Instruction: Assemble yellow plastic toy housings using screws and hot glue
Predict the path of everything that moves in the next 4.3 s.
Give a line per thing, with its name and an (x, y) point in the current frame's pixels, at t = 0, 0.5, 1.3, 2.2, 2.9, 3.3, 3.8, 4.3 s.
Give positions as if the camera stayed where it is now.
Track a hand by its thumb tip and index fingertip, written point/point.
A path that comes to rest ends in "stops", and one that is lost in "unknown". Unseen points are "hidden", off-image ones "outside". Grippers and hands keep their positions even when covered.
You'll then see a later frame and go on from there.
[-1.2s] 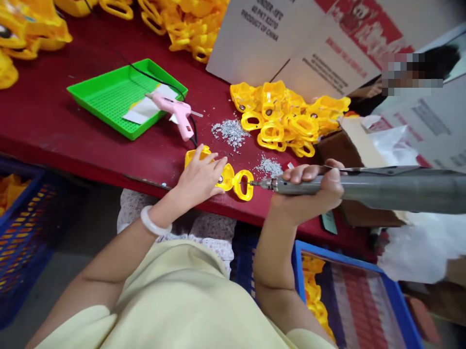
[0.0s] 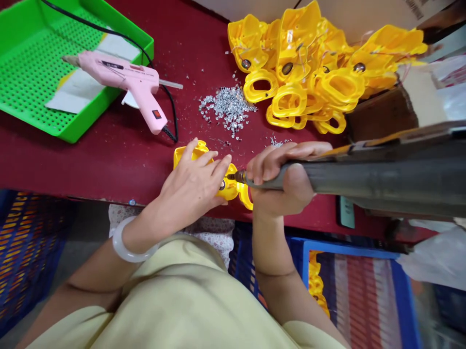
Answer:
yellow plastic toy housing with loop handle: (221, 181) (232, 178) (231, 179) (231, 179) (231, 179) (235, 181) (231, 177) (229, 177)
grey electric screwdriver: (357, 177) outside (465, 300) hidden outside (444, 260) (402, 237) (381, 234)
left hand: (225, 192)/(232, 161) (232, 191)/(242, 163) (225, 140)/(225, 143) (233, 232)/(229, 226) (236, 229)/(236, 221) (236, 199)/(256, 168) (233, 194)/(248, 162) (233, 192)/(246, 165)
right hand: (297, 163)/(292, 166) (452, 262)/outside (407, 273)/(427, 255) unknown

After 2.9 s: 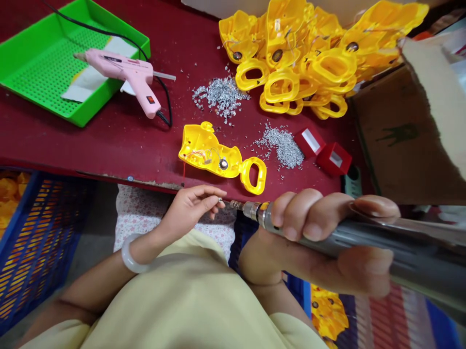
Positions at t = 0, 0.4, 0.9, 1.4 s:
grey electric screwdriver: (357, 240) (383, 182) (348, 169) (326, 165)
left hand: (221, 199)/(223, 195) (224, 176)/(240, 143) (223, 172)/(234, 140) (222, 170)/(233, 143)
right hand: (364, 236)/(374, 211) (330, 160)/(341, 147) (298, 155)/(313, 141) (288, 158)/(284, 153)

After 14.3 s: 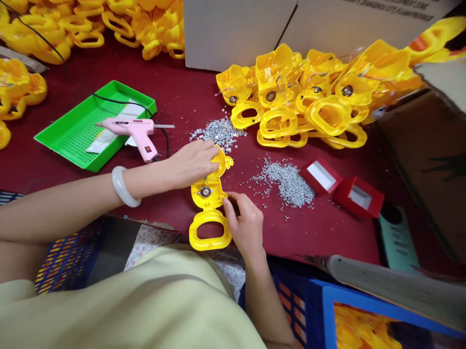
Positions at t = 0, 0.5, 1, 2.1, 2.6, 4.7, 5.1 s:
yellow plastic toy housing with loop handle: (208, 196) (196, 198) (197, 198) (197, 199) (197, 201) (202, 205) (200, 205)
grey electric screwdriver: (397, 287) (397, 287) (397, 287) (397, 287) (397, 287) outside (348, 227)
left hand: (211, 166)/(209, 168) (203, 163)/(195, 169) (198, 174)/(197, 178) (200, 172)/(193, 176) (187, 163)/(191, 162) (205, 186)/(207, 183) (200, 185)/(200, 181)
right hand: (227, 201)/(223, 198) (217, 207)/(215, 212) (211, 175)/(206, 172) (216, 175)/(209, 172) (217, 176)/(209, 171) (431, 291)/outside (317, 207)/(326, 201)

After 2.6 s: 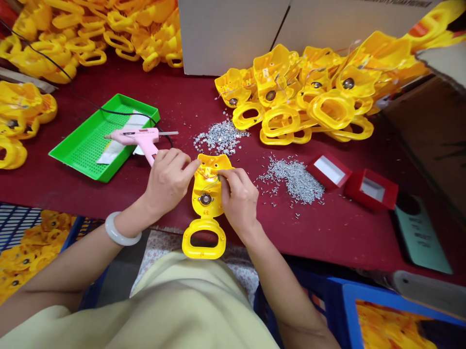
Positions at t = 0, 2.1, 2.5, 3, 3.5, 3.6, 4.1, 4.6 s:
grey electric screwdriver: (430, 293) outside (401, 226) (377, 228) (372, 300) (369, 302) (358, 299) (355, 271)
left hand: (194, 167)/(198, 166) (214, 189)/(216, 186) (209, 188)/(209, 184) (209, 195)/(211, 189) (230, 228)/(228, 227) (228, 227)/(227, 229) (222, 225)/(228, 225) (214, 208)/(217, 190)
right hand: (225, 178)/(216, 174) (463, 283)/outside (332, 203)/(341, 196) (320, 205)/(319, 192) unknown

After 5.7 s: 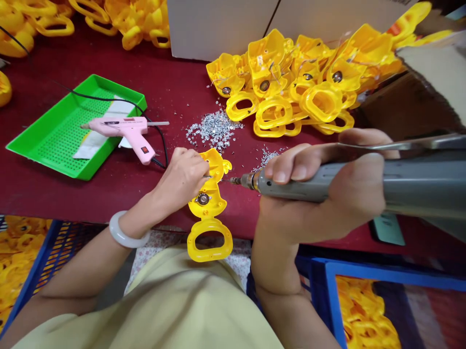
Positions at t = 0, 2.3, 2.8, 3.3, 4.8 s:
yellow plastic toy housing with loop handle: (207, 202) (210, 200) (216, 195) (222, 189) (220, 189)
grey electric screwdriver: hidden (342, 111) (402, 249) (403, 256) (403, 256)
right hand: (351, 145)/(349, 149) (234, 127)/(232, 126) (366, 221)/(388, 209) (416, 285)/(437, 276) (227, 205)/(229, 210)

